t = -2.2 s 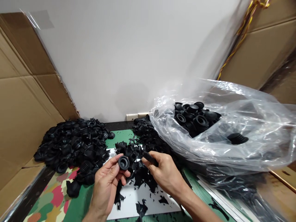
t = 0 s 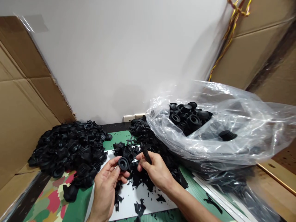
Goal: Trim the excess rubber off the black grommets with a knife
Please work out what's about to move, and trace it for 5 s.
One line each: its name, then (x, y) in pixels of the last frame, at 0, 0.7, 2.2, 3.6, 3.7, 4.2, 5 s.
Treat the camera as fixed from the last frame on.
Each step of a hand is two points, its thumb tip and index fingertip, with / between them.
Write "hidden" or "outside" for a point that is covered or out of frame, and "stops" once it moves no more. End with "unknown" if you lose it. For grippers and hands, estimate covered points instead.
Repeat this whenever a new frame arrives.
black ribbed rubber grommet: (123, 163) (123, 166) (128, 168) (122, 164) (123, 164) (125, 166) (127, 169)
black-handled trimming tool: (146, 155) (145, 156) (138, 162) (141, 159) stops
left hand: (122, 164)/(121, 159) (122, 166)/(122, 157) (129, 168)/(126, 161) (121, 163)/(119, 158) (121, 163)/(120, 158) (129, 170)/(125, 159) (126, 171)/(124, 162)
right hand: (141, 161)/(137, 160) (139, 163)/(136, 161) (134, 174)/(135, 169) (139, 165)/(139, 167) (140, 162)/(141, 166) (130, 167)/(130, 167) (131, 167)/(137, 169)

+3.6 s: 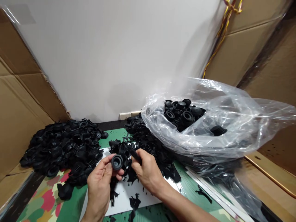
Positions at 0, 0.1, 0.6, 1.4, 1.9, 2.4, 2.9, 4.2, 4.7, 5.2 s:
black ribbed rubber grommet: (117, 162) (118, 162) (120, 163) (122, 167) (121, 167) (121, 169) (119, 172) (120, 167) stops
black-handled trimming tool: (136, 157) (137, 155) (136, 156) (138, 157) (137, 156) (142, 157) (138, 160) (137, 163) (139, 155) (137, 155)
left hand: (115, 161)/(114, 156) (115, 160)/(115, 156) (124, 167)/(120, 157) (121, 168)/(119, 160) (120, 169)/(119, 163) (122, 171)/(122, 166) (122, 173)/(123, 167) (117, 160)/(120, 174) (125, 169)/(123, 156) (122, 167)/(120, 160)
right hand: (134, 162)/(133, 164) (134, 159)/(136, 163) (125, 164)/(124, 165) (125, 164)/(131, 167) (127, 160)/(130, 162) (133, 158)/(131, 157) (129, 162)/(129, 162) (125, 170)/(124, 172) (126, 164)/(129, 166) (124, 163)/(128, 166)

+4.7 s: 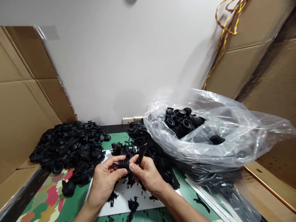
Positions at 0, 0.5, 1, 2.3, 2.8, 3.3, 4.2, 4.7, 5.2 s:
black ribbed rubber grommet: (123, 165) (121, 165) (118, 166) (119, 171) (122, 171) (121, 171) (121, 172) (122, 171) (119, 172)
black-handled trimming tool: (140, 157) (139, 157) (149, 152) (142, 170) (149, 156) (144, 161) (150, 157) (147, 161) (132, 160)
left hand: (127, 169)/(126, 157) (123, 168)/(122, 161) (121, 167)/(120, 162) (122, 171)/(123, 167) (123, 172)/(124, 169) (123, 172)/(124, 169) (123, 173)/(123, 170) (122, 173)/(123, 169) (122, 171)/(124, 165)
right hand: (128, 164)/(130, 167) (126, 163)/(129, 167) (142, 149)/(135, 153) (126, 173)/(124, 172) (136, 159)/(136, 160) (130, 166)/(130, 166) (138, 158)/(136, 163) (135, 161)/(134, 165) (125, 166)/(126, 166)

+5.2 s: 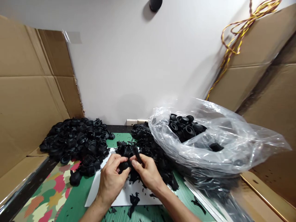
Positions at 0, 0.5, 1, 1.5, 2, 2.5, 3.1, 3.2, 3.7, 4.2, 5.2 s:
black ribbed rubber grommet: (124, 166) (126, 168) (129, 168) (130, 167) (131, 166) (129, 166) (126, 165) (126, 165) (126, 166) (127, 168) (127, 171)
black-handled trimming tool: (137, 156) (139, 157) (143, 158) (144, 157) (145, 157) (144, 154) (157, 151) (156, 152) (154, 157) (156, 167) (156, 162)
left hand: (127, 166)/(129, 161) (132, 172)/(129, 162) (127, 172)/(127, 161) (127, 168)/(128, 162) (131, 171)/(130, 159) (131, 166)/(127, 162) (128, 163)/(129, 162) (128, 163)/(130, 162) (130, 165)/(131, 164) (131, 167)/(132, 166) (130, 169)/(132, 169)
right hand: (130, 160)/(131, 161) (131, 164)/(137, 168) (135, 168)/(141, 171) (136, 167)/(140, 169) (137, 165)/(140, 168) (136, 162)/(139, 167) (151, 153)/(144, 152) (146, 156)/(143, 154) (140, 161)/(141, 161) (140, 164)/(139, 167) (141, 164)/(141, 166)

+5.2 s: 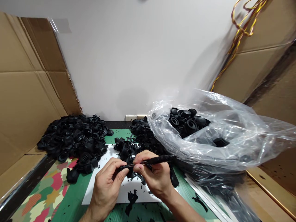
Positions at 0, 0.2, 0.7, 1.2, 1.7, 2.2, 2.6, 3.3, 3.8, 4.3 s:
black-handled trimming tool: (153, 161) (153, 186) (158, 151) (149, 159) (148, 162) (146, 155) (149, 152) (146, 160) (146, 154) (151, 156)
left hand: (126, 167)/(128, 168) (127, 169)/(128, 170) (124, 170)/(126, 170) (124, 171)/(125, 171) (124, 170)/(126, 172) (121, 169)/(123, 170) (120, 169)/(121, 170) (121, 169)/(123, 171) (120, 168)/(121, 169) (118, 169)/(119, 169)
right hand: (136, 163)/(136, 166) (134, 171)/(131, 178) (149, 152)/(145, 153) (136, 163)/(135, 165) (133, 167)/(132, 169) (138, 157)/(138, 164) (141, 156)/(138, 156) (131, 166)/(132, 167) (138, 159)/(136, 162) (140, 153)/(139, 158)

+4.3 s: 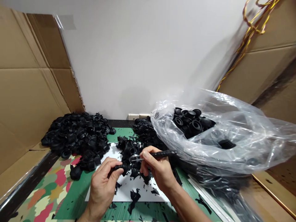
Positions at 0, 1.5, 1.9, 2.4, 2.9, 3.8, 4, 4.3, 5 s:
black-handled trimming tool: (155, 155) (149, 163) (148, 164) (146, 156) (148, 155) (146, 155) (140, 160) (137, 162) (140, 158)
right hand: (143, 152)/(142, 156) (133, 166)/(132, 165) (132, 167)/(132, 168) (139, 158)/(139, 163) (136, 160)/(136, 160) (137, 156)/(139, 165) (130, 163)/(134, 168) (126, 169)/(130, 173) (133, 167)/(134, 170)

